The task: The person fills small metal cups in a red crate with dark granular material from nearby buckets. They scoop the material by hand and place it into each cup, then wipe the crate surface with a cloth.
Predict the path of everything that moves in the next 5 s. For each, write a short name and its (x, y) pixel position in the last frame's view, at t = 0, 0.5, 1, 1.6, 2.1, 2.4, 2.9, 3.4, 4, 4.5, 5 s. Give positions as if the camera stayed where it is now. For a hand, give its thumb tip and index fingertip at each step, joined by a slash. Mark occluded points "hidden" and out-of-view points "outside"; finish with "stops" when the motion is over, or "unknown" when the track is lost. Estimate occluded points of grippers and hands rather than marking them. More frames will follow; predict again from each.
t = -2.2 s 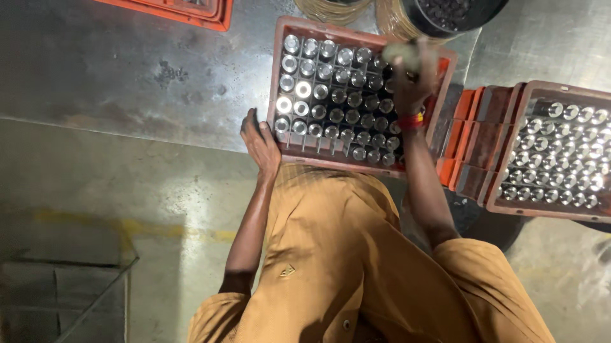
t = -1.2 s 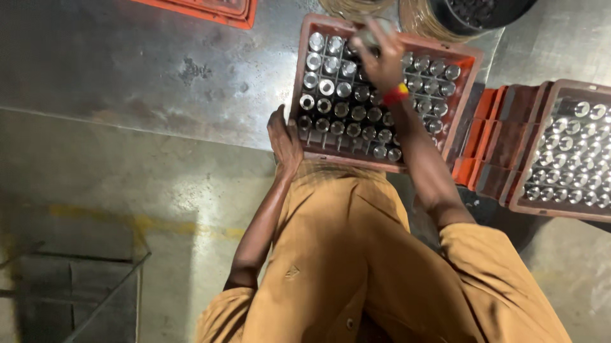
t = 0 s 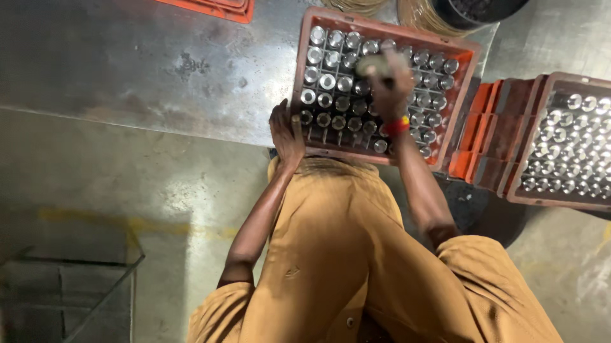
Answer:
pale cylindrical block: (374, 67) (380, 85) (375, 87) (355, 120) (373, 111) (379, 99) (362, 126) (342, 98) (319, 114) (338, 76) (344, 75)
right hand: (369, 70)/(380, 52) (380, 82)/(393, 66) (365, 96)/(379, 83) (358, 130)/(365, 116) (370, 128)/(379, 114) (371, 107)/(383, 94) (358, 134)/(368, 123) (339, 107)/(349, 93) (322, 121)/(327, 111) (326, 84)/(338, 66) (346, 77)/(356, 60)

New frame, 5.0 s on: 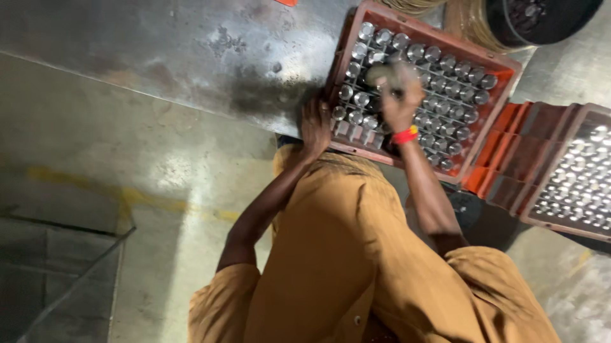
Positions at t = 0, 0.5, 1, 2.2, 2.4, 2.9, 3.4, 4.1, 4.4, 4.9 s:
pale cylindrical block: (384, 75) (389, 57) (389, 67) (415, 21) (416, 24) (390, 15) (392, 64) (449, 110) (481, 69) outside
brownish-red crate of metal cups: (420, 91) (419, 92) (418, 92) (418, 90) (416, 91) (417, 94) (417, 96) (399, 98) stops
left hand: (330, 104)/(324, 89) (331, 103)/(323, 87) (324, 101)/(318, 89) (326, 101)/(320, 88) (330, 103)/(321, 86) (325, 101)/(320, 89) (322, 103)/(316, 89) (343, 63)/(323, 58) (339, 55)/(318, 63) (340, 49)/(315, 55)
right hand: (386, 77)/(400, 62) (387, 51)/(403, 30) (378, 78)/(394, 62) (406, 21)/outside (407, 23)/outside (373, 11)/outside (381, 67)/(392, 46) (439, 111)/(458, 99) (472, 76)/(497, 59) outside

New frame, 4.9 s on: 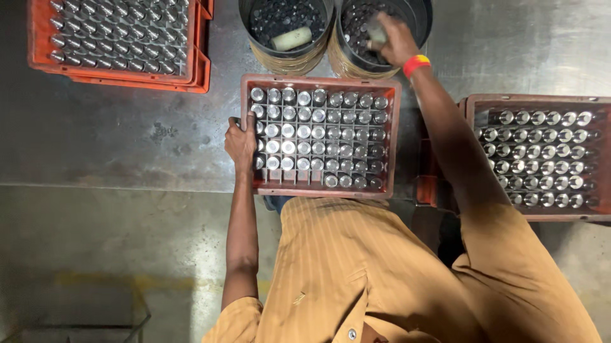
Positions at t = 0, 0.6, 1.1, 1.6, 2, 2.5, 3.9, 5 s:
brownish-red crate of metal cups: (320, 136) (326, 130) (333, 132) (340, 140) (334, 140) (323, 140) (331, 140) (321, 130)
stack of crates with metal cups: (539, 157) (533, 160) (524, 168) (512, 163) (523, 161) (549, 166) outside outside
left hand: (252, 112)/(239, 122) (255, 118)/(252, 121) (254, 116)/(253, 120) (248, 118)/(249, 122) (244, 120)/(240, 130) (238, 124)/(234, 131) (239, 124)/(239, 122) (256, 136)/(257, 150)
right hand: (363, 36)/(371, 8) (453, 127)/(487, 129) (483, 118)/(481, 130) (495, 118)/(483, 130) (498, 122)/(490, 134) (532, 124)/(521, 135) (568, 118)/(580, 119) (388, 147)/(387, 150)

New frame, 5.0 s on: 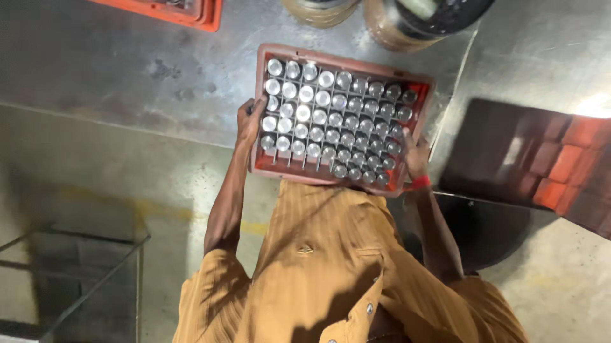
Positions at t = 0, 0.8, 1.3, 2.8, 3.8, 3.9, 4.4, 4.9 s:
brownish-red crate of metal cups: (339, 120) (496, 154) (544, 164) (438, 139) stops
bright red crate of metal cups: (167, 11) (167, 11) (167, 11) outside (222, 64) (249, 77) (294, 90) (279, 83)
bucket of dark brown caps: (425, 17) (425, 17) (425, 17) (425, 17) (425, 17) (425, 17) (425, 17) outside
left hand: (266, 92)/(265, 107) (431, 124)/(404, 114) (484, 132)/(450, 120) (147, 138)/(156, 135) (118, 48)/(99, 37) (156, 65)/(161, 61) (201, 98)/(212, 90) (179, 98)/(176, 89)
right hand: (405, 126)/(404, 129) (535, 144)/(533, 156) (526, 184)/(538, 181) outside (283, 106)/(286, 101) (311, 111)/(313, 102) (356, 109)/(357, 106) outside

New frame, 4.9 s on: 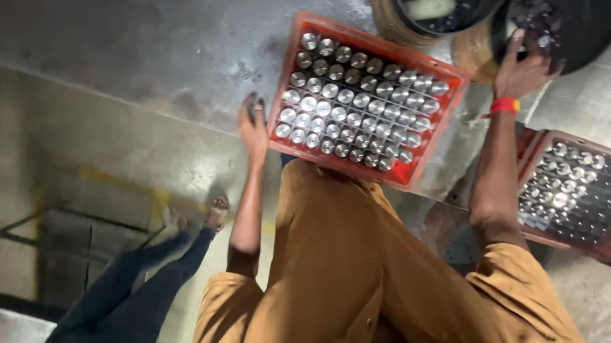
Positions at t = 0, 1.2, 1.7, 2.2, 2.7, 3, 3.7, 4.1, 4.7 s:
handful of small black caps: hidden hidden hidden outside outside (301, 98) (265, 125) (226, 138) (241, 121)
bucket of dark brown caps: (535, 33) outside outside outside outside outside outside hidden hidden
left hand: (259, 103)/(254, 93) (283, 120)/(274, 102) (281, 111)/(270, 96) (269, 108)/(257, 94) (260, 103)/(260, 94) (280, 89)/(300, 82) (255, 113)/(257, 107) (209, 129)/(213, 119) (227, 107)/(238, 96)
right hand: (523, 26)/(548, 23) outside outside outside outside (302, 66)/(300, 79) (320, 93)/(316, 91) (267, 87)/(262, 82) (288, 94)/(294, 88)

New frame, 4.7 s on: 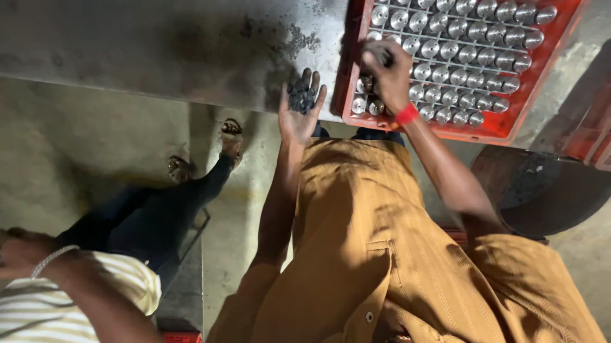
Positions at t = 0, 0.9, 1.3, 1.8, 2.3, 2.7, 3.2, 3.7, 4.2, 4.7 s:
handful of small black caps: (302, 97) (333, 83) (344, 85) (326, 90) (341, 74) (326, 76) (345, 68) (335, 70) (336, 64) (352, 79)
left hand: (284, 84)/(295, 69) (316, 70)/(330, 51) (326, 71)/(342, 54) (308, 78)/(321, 61) (323, 57)/(341, 41) (309, 60)/(323, 43) (327, 50)/(349, 30) (318, 54)/(337, 34) (319, 46)/(339, 25) (337, 58)/(361, 44)
right hand: (358, 56)/(364, 48) (365, 87)/(368, 80) (383, 70)/(381, 67) (361, 78)/(363, 76) (358, 91)/(359, 85) (373, 63)/(373, 57) (368, 69)/(370, 55) (386, 39)/(386, 36) (372, 27)/(376, 20) (379, 54)/(383, 43)

